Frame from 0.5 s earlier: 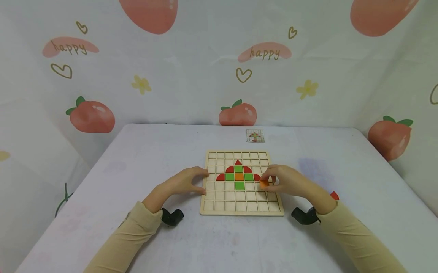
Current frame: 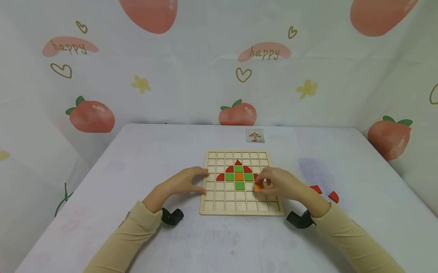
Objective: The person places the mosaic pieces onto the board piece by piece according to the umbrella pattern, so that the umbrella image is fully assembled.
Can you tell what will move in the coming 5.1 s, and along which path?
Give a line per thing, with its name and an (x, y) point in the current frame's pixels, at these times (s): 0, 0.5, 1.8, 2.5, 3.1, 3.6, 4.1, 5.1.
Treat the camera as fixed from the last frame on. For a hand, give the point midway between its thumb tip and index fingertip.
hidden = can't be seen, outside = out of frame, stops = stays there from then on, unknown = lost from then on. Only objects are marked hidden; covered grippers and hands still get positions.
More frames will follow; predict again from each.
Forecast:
orange square mosaic tile: (259, 187) (253, 190) (243, 194) stops
right hand: (255, 191) (249, 194) (239, 198) (237, 198) (236, 198) (237, 198) (248, 190) (307, 184)

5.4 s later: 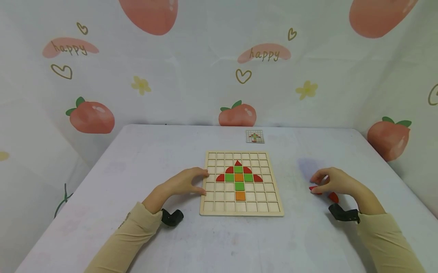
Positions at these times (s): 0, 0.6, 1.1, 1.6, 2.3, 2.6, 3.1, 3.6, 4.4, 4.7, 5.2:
red quarter-circle mosaic tile: (315, 190) (314, 187) (312, 185) (299, 183) (285, 186) (280, 187) (272, 191) (266, 194) (254, 201) (252, 203) (247, 206)
right hand: (311, 189) (313, 192) (310, 190) (299, 187) (284, 190) (279, 191) (270, 195) (263, 198) (251, 206) (248, 208) (243, 210)

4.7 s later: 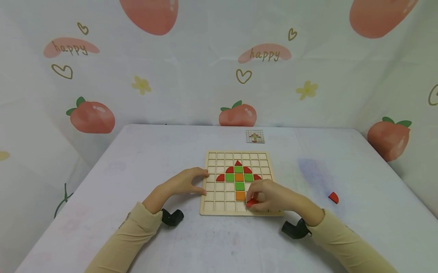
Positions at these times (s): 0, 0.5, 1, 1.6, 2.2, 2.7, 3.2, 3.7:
red quarter-circle mosaic tile: (252, 203) (247, 206) (244, 206) stops
right hand: (248, 208) (243, 210) (240, 212) (238, 211) (238, 211) (239, 209) (255, 193) (289, 177)

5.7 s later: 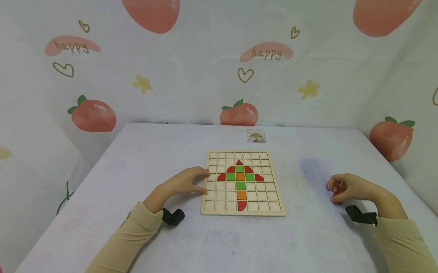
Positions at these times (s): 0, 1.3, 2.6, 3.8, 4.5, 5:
red quarter-circle mosaic tile: (335, 195) (306, 180) (277, 181) (254, 189) (247, 193) (242, 196)
right hand: (330, 198) (302, 185) (273, 185) (251, 195) (243, 201) (239, 203)

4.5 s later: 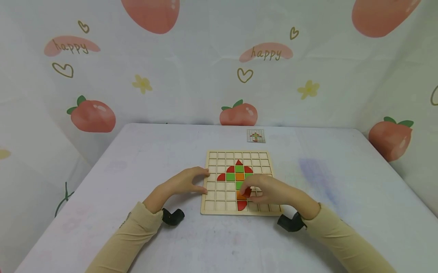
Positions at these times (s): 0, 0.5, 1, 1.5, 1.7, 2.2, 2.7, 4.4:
red quarter-circle mosaic tile: (246, 193) (242, 196) (238, 198) (234, 201) (232, 202) (231, 204) (231, 204) hidden
right hand: (243, 200) (239, 203) (235, 206) (230, 209) stops

